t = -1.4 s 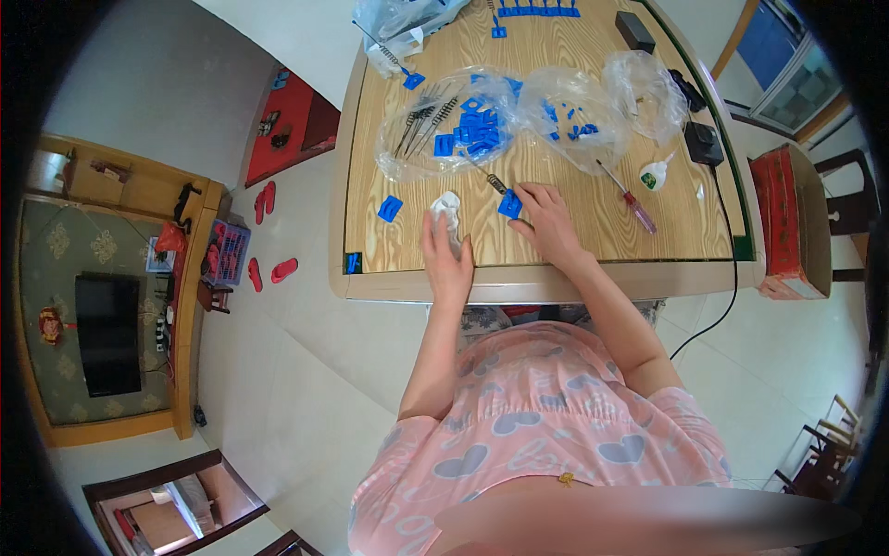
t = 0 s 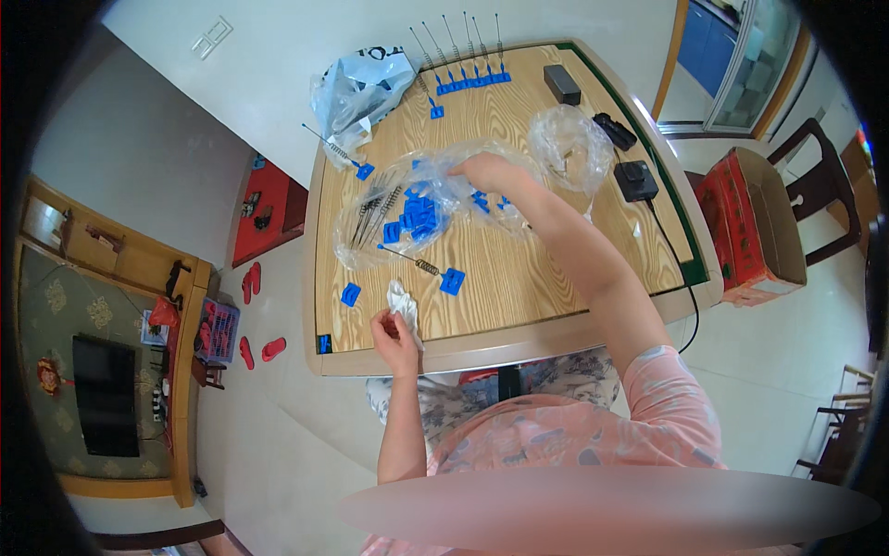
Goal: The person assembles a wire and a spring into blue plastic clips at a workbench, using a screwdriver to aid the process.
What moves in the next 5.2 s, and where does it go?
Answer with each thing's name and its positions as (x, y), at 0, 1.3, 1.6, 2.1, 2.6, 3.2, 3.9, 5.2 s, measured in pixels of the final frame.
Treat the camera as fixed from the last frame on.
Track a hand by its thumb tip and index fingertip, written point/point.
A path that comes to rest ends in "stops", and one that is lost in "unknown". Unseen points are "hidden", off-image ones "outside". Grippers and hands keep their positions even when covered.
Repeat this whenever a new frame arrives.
white tissue: (401, 302) (410, 314) (430, 328) (439, 347) (457, 334) (455, 344) (457, 346) (454, 353)
left hand: (398, 314)/(389, 311) (405, 305)/(407, 311) (425, 328)/(430, 333) (412, 348)/(408, 345) (445, 353)/(447, 354) (473, 372)/(471, 362) (479, 384)/(482, 372) (467, 385)/(469, 370)
right hand: (477, 175)/(451, 173) (487, 261)/(481, 259) (470, 309)/(461, 299) (484, 341)/(486, 337) (462, 347)/(462, 336) (468, 385)/(461, 379) (478, 384)/(480, 381) (473, 365)/(472, 366)

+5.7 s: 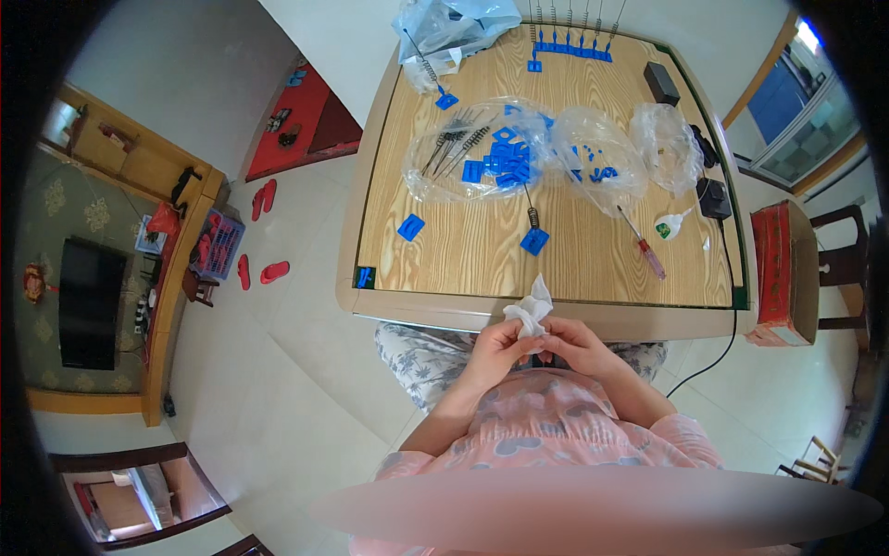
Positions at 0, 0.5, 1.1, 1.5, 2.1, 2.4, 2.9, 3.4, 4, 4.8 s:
white tissue: (531, 309) (532, 311) (536, 303) (531, 309) (527, 310) (530, 304) (532, 306) (530, 321) (523, 351) (526, 342)
left hand: (537, 338)/(538, 339) (531, 337)/(536, 333) (476, 296)/(500, 297) (504, 321)/(502, 307) (523, 337)/(518, 305) (522, 337)/(519, 326) (523, 331)/(521, 306) (519, 363)/(524, 322) (532, 360)/(546, 331) (511, 341)/(508, 338)
right hand: (540, 338)/(536, 346) (550, 325)/(546, 335) (572, 285)/(569, 294) (557, 300)/(561, 295) (532, 350)/(531, 339) (538, 345)/(539, 328) (531, 330)/(526, 321) (525, 368)/(520, 357) (531, 376)/(518, 364) (546, 345)/(540, 340)

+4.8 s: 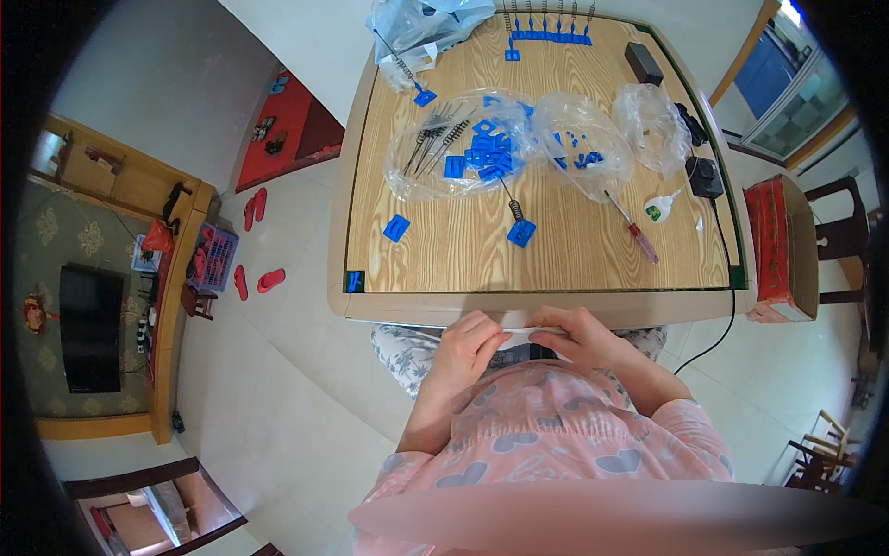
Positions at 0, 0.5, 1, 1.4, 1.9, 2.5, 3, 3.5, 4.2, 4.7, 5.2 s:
white tissue: (518, 336) (521, 325) (532, 299) (493, 303) (454, 303) (460, 302) (518, 302) (501, 301) (515, 287) (508, 321) (536, 309)
left hand: (502, 336)/(499, 333) (499, 336)/(498, 332) (503, 333)/(464, 350) (434, 332)/(479, 272) (440, 300)/(500, 260) (452, 294)/(496, 263) (414, 311)/(499, 267) (423, 312)/(507, 279) (436, 336)/(506, 290) (464, 331)/(509, 285) (455, 299)/(468, 283)
right hand: (539, 339)/(532, 333) (542, 324)/(535, 317) (550, 303)/(546, 297) (505, 306)/(497, 291) (477, 313)/(456, 290) (479, 313)/(464, 291) (520, 305)/(513, 293) (499, 328)/(482, 302) (529, 295)/(516, 274) (498, 351)/(480, 335) (535, 311)/(533, 299)

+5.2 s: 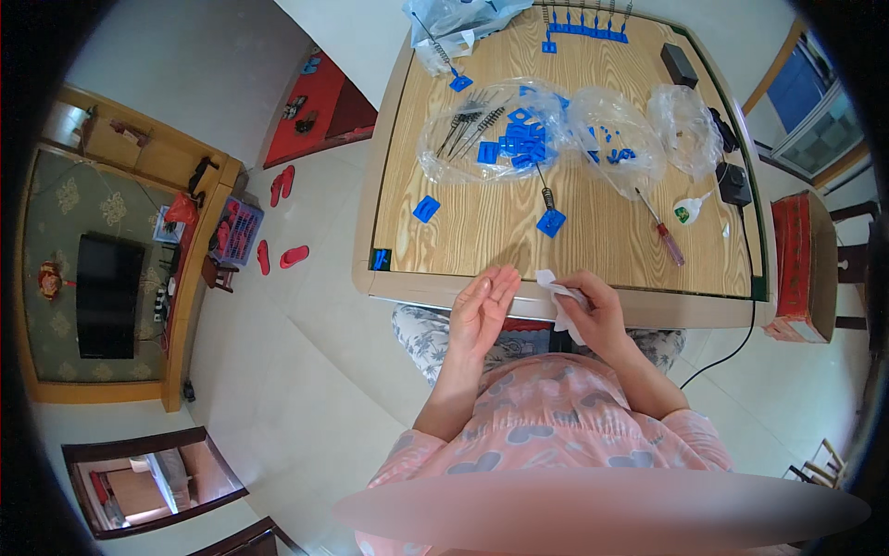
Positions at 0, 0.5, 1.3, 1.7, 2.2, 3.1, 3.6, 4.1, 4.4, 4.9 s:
white tissue: (561, 299) (527, 320) (599, 249) (616, 285) stops
coiled wire antenna with blue base: (547, 199) (547, 199) (543, 201) (525, 179) (503, 115) (525, 131) (534, 140) (548, 144) (539, 152) (528, 152)
left hand: (481, 283)/(495, 268) (535, 325)/(523, 299) (553, 237)/(546, 212) (535, 220)/(517, 187) (522, 207)/(517, 188) (529, 203)/(519, 202) (529, 215)/(512, 182) (528, 222)/(527, 199) (545, 238)/(533, 210) (542, 243)/(537, 231)
right hand: (559, 301)/(557, 289) (538, 322)/(529, 314) (594, 228)/(599, 201) (529, 178)/(529, 164) (508, 120)/(500, 121) (520, 160)/(524, 149) (527, 164)/(528, 154) (540, 164)/(536, 157) (534, 169)/(532, 162) (534, 181)/(527, 170)

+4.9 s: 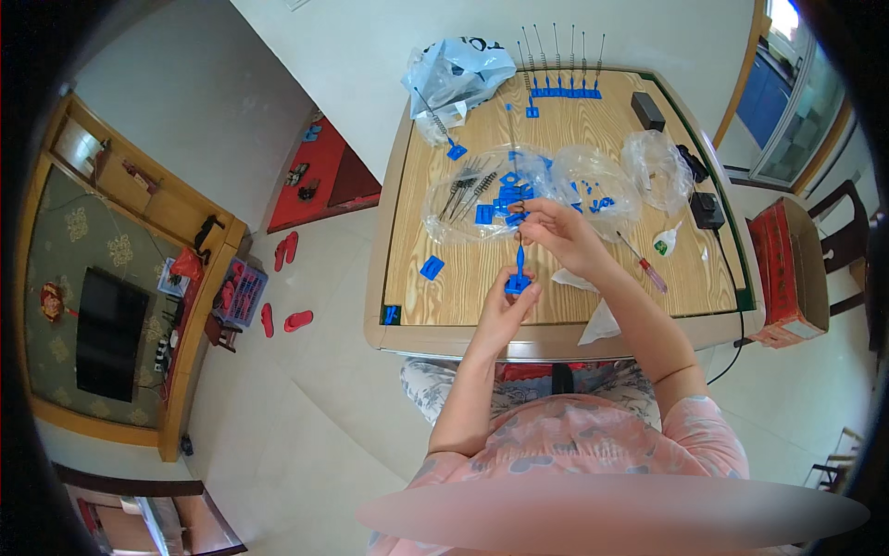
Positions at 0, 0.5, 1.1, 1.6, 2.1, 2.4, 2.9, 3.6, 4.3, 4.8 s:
coiled wire antenna with blue base: (518, 206) (522, 209) (521, 209) (526, 211) (532, 214) (528, 218) (530, 214) (480, 233) (492, 240) (479, 256)
left hand: (537, 286)/(531, 277) (536, 287)/(534, 284) (541, 289)/(533, 283) (543, 292)/(535, 285) (546, 295)/(538, 290) (541, 296)/(536, 273) (533, 292)/(529, 266) (515, 283)/(496, 260) (513, 297)/(484, 265) (491, 286)/(494, 280)
right hand: (525, 231)/(519, 223) (528, 254)/(526, 254) (529, 250)/(526, 248) (533, 241)/(528, 234) (531, 235)/(529, 229) (529, 239)/(526, 235) (531, 230)/(523, 223) (528, 280)/(523, 259) (530, 299)/(529, 277) (529, 309)/(536, 283)

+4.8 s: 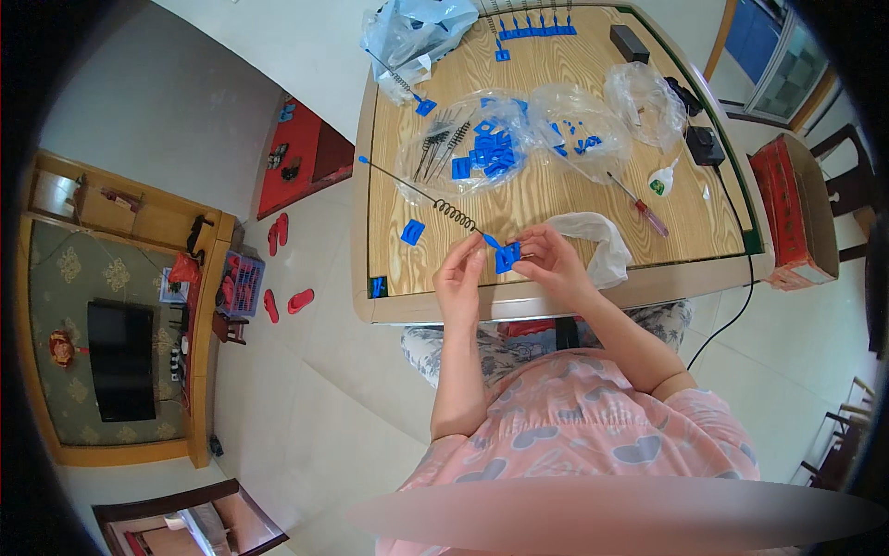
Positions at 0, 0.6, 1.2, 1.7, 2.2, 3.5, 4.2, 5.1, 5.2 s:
coiled wire antenna with blue base: (456, 215) (467, 221) (463, 202) (446, 189) (429, 195) (447, 197) (450, 199) stops
white glue bottle with green label: (661, 181) (661, 181) (662, 177) (638, 202) (635, 225) (629, 222) stops
left hand: (472, 247)/(475, 240) (485, 239)/(483, 237) (481, 219)/(475, 217) (466, 207)/(460, 203) (455, 213)/(452, 205) (466, 220)/(464, 210) stops
right hand: (517, 267)/(521, 238) (519, 265)/(520, 234) (661, 189)/(677, 177) (645, 213)/(645, 198) (646, 230)/(640, 216) (638, 227)/(632, 216) stops

